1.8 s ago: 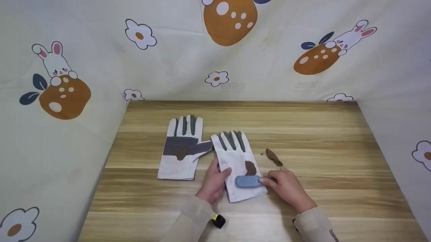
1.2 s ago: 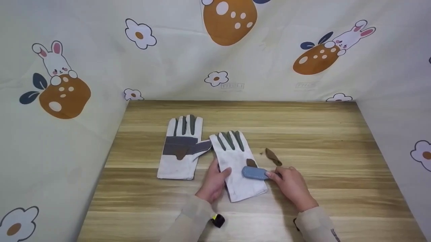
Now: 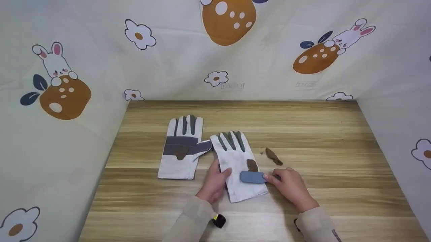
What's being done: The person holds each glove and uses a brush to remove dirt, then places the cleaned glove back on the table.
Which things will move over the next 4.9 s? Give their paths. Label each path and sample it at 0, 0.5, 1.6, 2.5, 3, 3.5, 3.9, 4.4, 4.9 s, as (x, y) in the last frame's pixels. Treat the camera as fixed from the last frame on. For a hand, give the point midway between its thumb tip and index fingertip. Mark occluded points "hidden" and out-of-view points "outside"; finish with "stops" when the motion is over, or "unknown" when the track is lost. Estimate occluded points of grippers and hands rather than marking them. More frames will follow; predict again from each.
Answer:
blue cleaning brush: (260, 177) (263, 174) (268, 171) (269, 170) (269, 170) (271, 169) (274, 167) (284, 162) (290, 160)
small brown mud clump: (253, 166) (253, 163) (258, 160) (259, 159) (259, 158) (260, 158) (261, 156) (269, 150) (276, 145)
elongated brown mud clump: (273, 156) (273, 156) (273, 156) (273, 156) (273, 156) (273, 156) (273, 156) (274, 150) (281, 148)
right hand: (265, 181) (269, 177) (275, 175) (276, 175) (276, 174) (279, 174) (281, 173) (293, 169) (300, 169)

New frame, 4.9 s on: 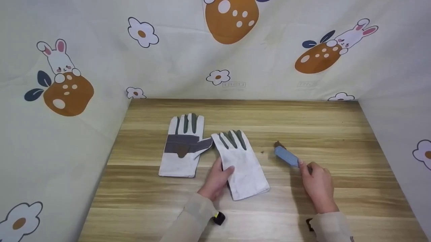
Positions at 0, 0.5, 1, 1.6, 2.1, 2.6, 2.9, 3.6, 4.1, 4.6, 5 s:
white work glove with plain back and green finger stripes: (241, 165) (242, 164) (241, 152) (244, 143) stops
blue cleaning brush: (291, 159) (292, 157) (294, 153) (294, 152) (293, 152) (292, 153) (290, 153) (283, 157) (277, 159) stops
left hand: (228, 162) (230, 159) (228, 150) (232, 139) (232, 133) (231, 130) (230, 133) (232, 143) (232, 148) (226, 152) (218, 156)
right hand: (301, 168) (299, 168) (300, 163) (300, 163) (298, 163) (298, 163) (295, 163) (289, 167) (283, 169) (282, 170) (280, 170)

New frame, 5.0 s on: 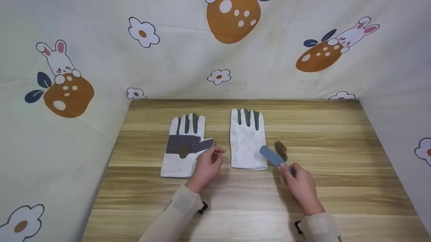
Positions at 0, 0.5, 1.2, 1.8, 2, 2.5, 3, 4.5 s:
white work glove with gray palm band: (184, 146) (184, 146) (184, 146) (184, 146) (183, 145) (186, 145) (191, 146) (203, 145)
triangular brown mud clump: (183, 151) (183, 151) (183, 151) (183, 151) (183, 151) (186, 150) (191, 151) (206, 149)
left hand: (220, 156) (204, 155) (180, 151) (167, 145) (167, 144) (169, 143) (176, 144) (195, 142)

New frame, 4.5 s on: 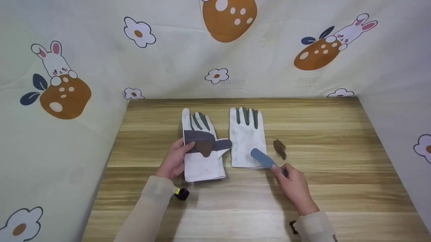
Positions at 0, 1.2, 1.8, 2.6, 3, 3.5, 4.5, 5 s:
white work glove with gray palm band: (201, 145) (231, 148) (230, 154) (231, 157) (235, 156) stops
blue cleaning brush: (268, 162) (280, 158) (280, 158) (261, 163) (251, 162) (246, 162) (251, 169) (248, 161)
triangular brown mud clump: (205, 149) (235, 152) (234, 157) (235, 160) (240, 163) (239, 160) (238, 154) (241, 161)
left hand: (194, 142) (222, 144) (222, 149) (224, 152) (228, 152) (225, 149) stops
right hand: (273, 171) (285, 169) (285, 169) (267, 172) (258, 172) (252, 172) (255, 177) (255, 171)

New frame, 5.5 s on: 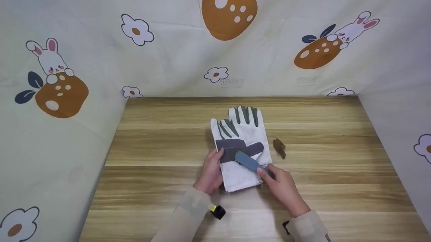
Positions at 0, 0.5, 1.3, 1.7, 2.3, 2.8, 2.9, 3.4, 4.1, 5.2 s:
triangular brown mud clump: (236, 156) (237, 156) (238, 155) (240, 159) (240, 156) (243, 161) (245, 164) (245, 163) (247, 165) (243, 161)

